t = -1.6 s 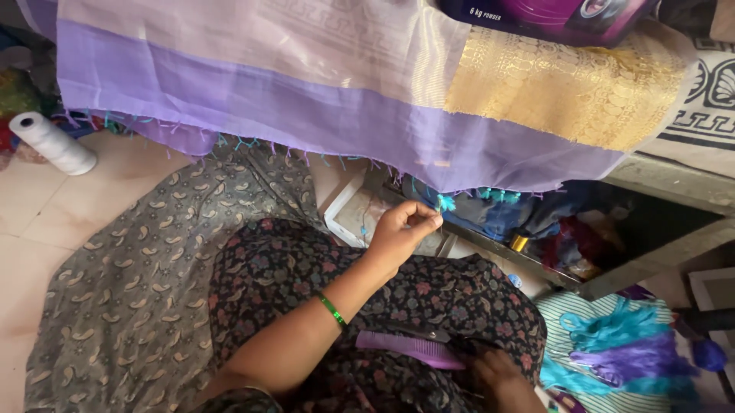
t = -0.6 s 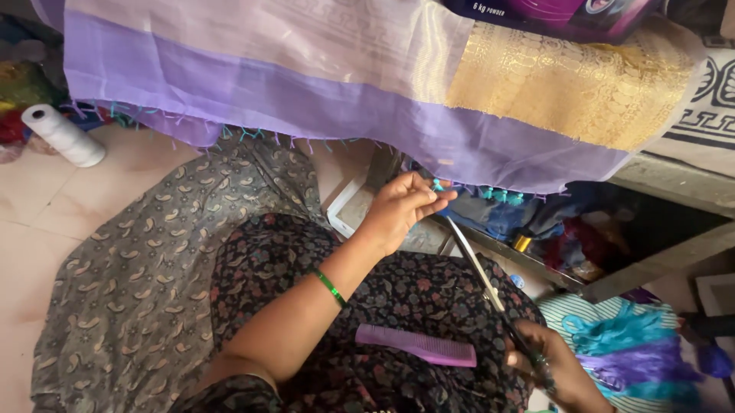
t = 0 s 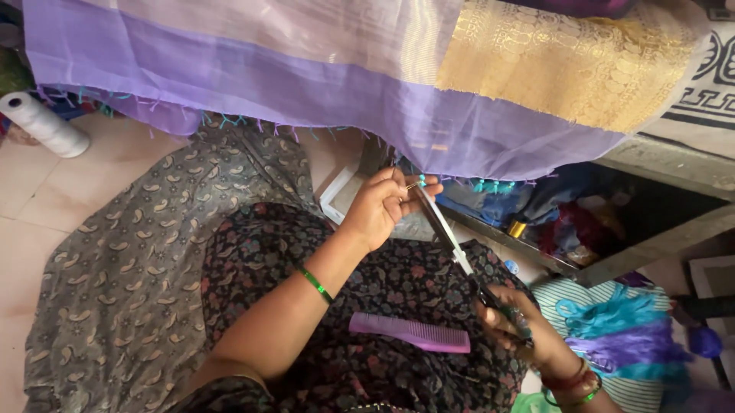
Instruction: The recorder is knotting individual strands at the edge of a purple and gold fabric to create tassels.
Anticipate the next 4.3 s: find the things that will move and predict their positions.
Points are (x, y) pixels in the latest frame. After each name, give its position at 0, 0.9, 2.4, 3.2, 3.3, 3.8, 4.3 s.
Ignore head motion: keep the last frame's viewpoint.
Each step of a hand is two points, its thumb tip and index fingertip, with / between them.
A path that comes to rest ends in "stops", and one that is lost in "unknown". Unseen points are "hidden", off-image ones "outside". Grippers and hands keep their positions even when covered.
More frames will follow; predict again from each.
black-handled steel scissors: (466, 266) (470, 290) (503, 269) (509, 235) (507, 231) (502, 225) (496, 224)
turquoise thread tassel: (421, 182) (433, 171) (426, 165) (427, 176) (426, 176) (421, 184) (415, 184)
thin sewing needle: (409, 187) hidden hidden (415, 192) (414, 192) (411, 202) (398, 198)
left hand: (402, 190)/(400, 191) (432, 173)/(432, 171) (435, 168)/(431, 160) (410, 204)/(414, 206) (410, 203)/(413, 207) (407, 212)/(409, 213) (393, 210)/(396, 210)
right hand: (486, 311)/(488, 319) (487, 332)/(493, 308) (545, 317)/(534, 290) (563, 286)/(565, 267) (563, 279)/(565, 265) (557, 261)/(566, 261) (560, 257)/(560, 258)

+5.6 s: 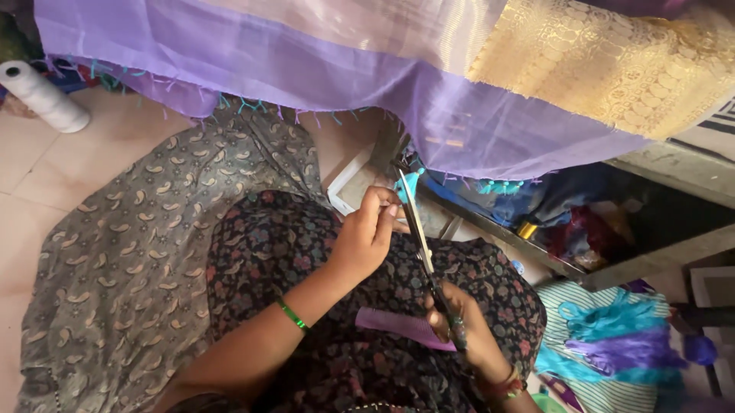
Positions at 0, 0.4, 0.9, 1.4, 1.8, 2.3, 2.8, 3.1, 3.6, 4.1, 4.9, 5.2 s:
black-handled steel scissors: (428, 263) (425, 258) (442, 276) (432, 271) (426, 269) (420, 263) (423, 265) (476, 296) (495, 298) hidden hidden hidden
turquoise thread tassel: (409, 184) (413, 183) (431, 174) (418, 169) (416, 169) (418, 177) (444, 174) stops
thin sewing needle: hidden hidden (404, 172) (402, 175) (400, 179) (396, 184) (393, 188) (397, 194) (410, 215) (424, 235) (409, 211) (411, 209)
left hand: (395, 208)/(393, 203) (391, 205)/(387, 202) (396, 177)/(392, 172) (399, 185)/(397, 183) (400, 190)/(393, 187) (402, 200)/(395, 198) (394, 200)/(390, 199) (393, 206)/(389, 204) (415, 233)/(412, 233) (419, 243)/(415, 238) (397, 208)/(394, 205) (398, 211)/(394, 208)
right hand: (425, 314)/(428, 308) (421, 308)/(426, 302) (433, 331)/(439, 317) (424, 326)/(430, 323) (414, 322)/(421, 322) (404, 316)/(417, 317) (410, 318)/(420, 319) (467, 323)/(485, 321) (497, 302)/(500, 289) (436, 225)/(437, 225) (417, 220)/(423, 205) (430, 216)/(431, 206)

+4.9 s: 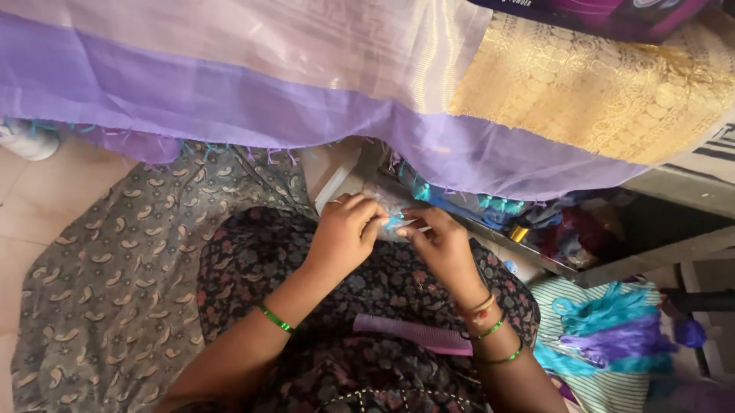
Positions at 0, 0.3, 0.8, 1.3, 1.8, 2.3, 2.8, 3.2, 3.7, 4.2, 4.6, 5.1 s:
turquoise thread tassel: (423, 192) (423, 192) (423, 192) (423, 192) (423, 192) (429, 185) (434, 196) (414, 193) (411, 190) (416, 198) (405, 176) (425, 163)
thin sewing needle: (394, 221) (396, 220) (409, 230) (450, 270) hidden hidden hidden hidden hidden hidden hidden hidden
left hand: (381, 219)/(379, 217) (383, 222)/(379, 219) (396, 234)/(390, 232) (441, 272)/(437, 267) (415, 268)/(411, 261) (405, 175)/(407, 167) (414, 180)/(407, 179) (407, 176)/(403, 179) (415, 183)/(403, 177) (434, 183)/(434, 188) (383, 206)/(377, 204) (423, 155)/(422, 144)
right hand: (403, 230)/(408, 215) (416, 225)/(416, 215) (426, 236)/(426, 223) (467, 278)/(465, 268) (571, 381)/(572, 387) outside (540, 373)/(543, 376) (502, 369)/(509, 360) (571, 384)/(583, 392) (502, 336)/(500, 334) (482, 225)/(492, 212) (476, 336)/(474, 316)

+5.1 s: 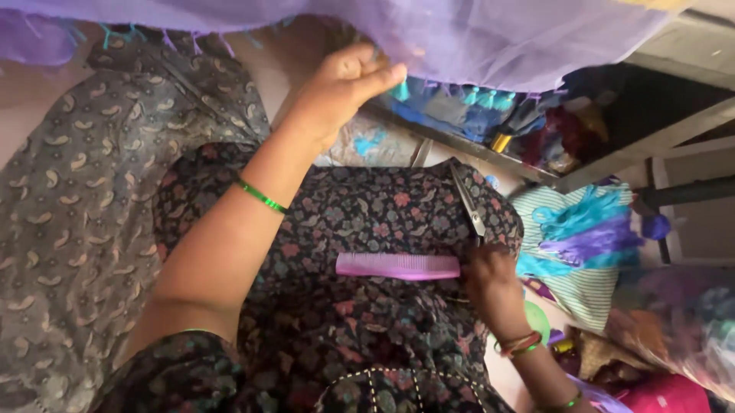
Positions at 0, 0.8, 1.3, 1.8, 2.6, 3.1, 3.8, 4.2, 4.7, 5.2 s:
black-handled steel scissors: (477, 225) (477, 225) (477, 225) (477, 225) (491, 244) (481, 170) (449, 133) (447, 135) (470, 194) (474, 230)
pink plastic comb: (397, 266) (453, 159) (467, 140) (389, 255) (385, 263) stops
turquoise thread tassel: (400, 88) (400, 128) (392, 124) (392, 113) (390, 88) (389, 93) (394, 95) (397, 94) (409, 81) (411, 112)
left hand: (398, 77)/(394, 63) (416, 111)/(415, 119) (406, 114)/(405, 119) (396, 99)/(401, 106) (397, 79)/(404, 79) (384, 103)/(393, 105) (385, 109)/(392, 110) (387, 108)/(393, 109) (372, 138)/(360, 116) (414, 89)/(419, 87)
right hand: (468, 271)/(465, 252) (473, 172)/(462, 148) (481, 161)/(465, 137) (420, 251)/(417, 222) (496, 291)/(499, 279) (494, 228)/(513, 203) (475, 181)/(496, 157) (478, 174)/(482, 150) (485, 228)/(499, 214) (474, 269)/(489, 249)

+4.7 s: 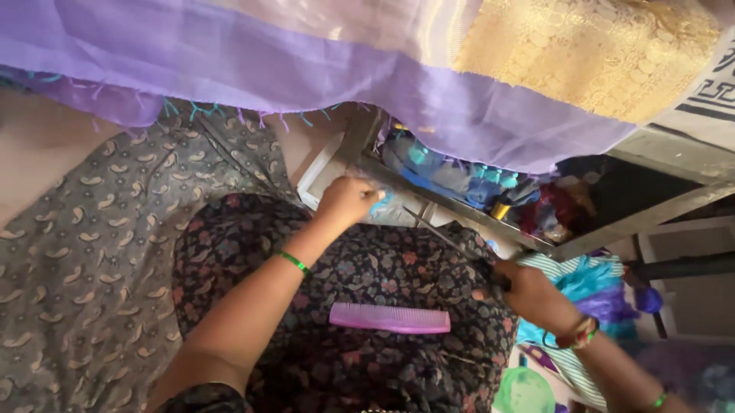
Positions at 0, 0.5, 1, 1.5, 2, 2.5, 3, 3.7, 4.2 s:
black-handled steel scissors: (471, 257) (477, 292) (485, 297) (497, 292) (495, 275) (485, 261) (486, 261) (488, 268) (486, 278)
turquoise thread tassel: (418, 153) (423, 181) (426, 192) (416, 192) (405, 191) (410, 188) (412, 189) (413, 195) (414, 197)
left hand: (382, 198)/(372, 178) (428, 164)/(431, 162) (436, 183)/(437, 180) (429, 188)/(422, 185) (418, 188)/(407, 187) stops
right hand: (484, 290)/(497, 278) (473, 331)/(487, 312) (474, 333)/(488, 312) (499, 338)/(499, 330) (504, 316)/(502, 308) (491, 305)/(501, 293) (492, 306)/(503, 292) (489, 309)/(507, 294) (479, 310)/(493, 294)

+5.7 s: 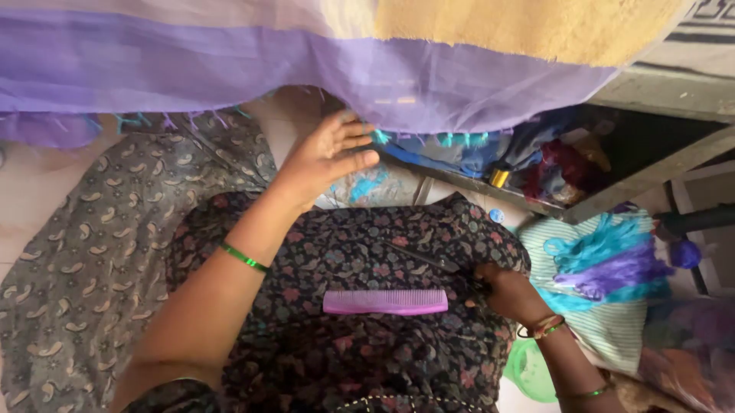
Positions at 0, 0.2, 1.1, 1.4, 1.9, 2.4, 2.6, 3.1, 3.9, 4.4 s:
turquoise thread tassel: (379, 137) (363, 136) stops
left hand: (371, 156)/(371, 122) (350, 172)/(355, 153) (402, 281)/(407, 282) (378, 279)/(381, 280) (374, 269)/(379, 275) (374, 265)/(379, 273) (373, 266)/(379, 273) (379, 258)/(388, 255) (383, 253)/(418, 277) (372, 271)/(373, 299)
right hand: (470, 304)/(477, 275) (478, 307)/(479, 282) (451, 239)/(459, 229) (497, 227)/(495, 222) (492, 200)/(490, 192) (399, 231)/(418, 231) (502, 200)/(521, 194) (432, 261)/(426, 243) (345, 321)/(352, 257) (335, 341)/(338, 273)

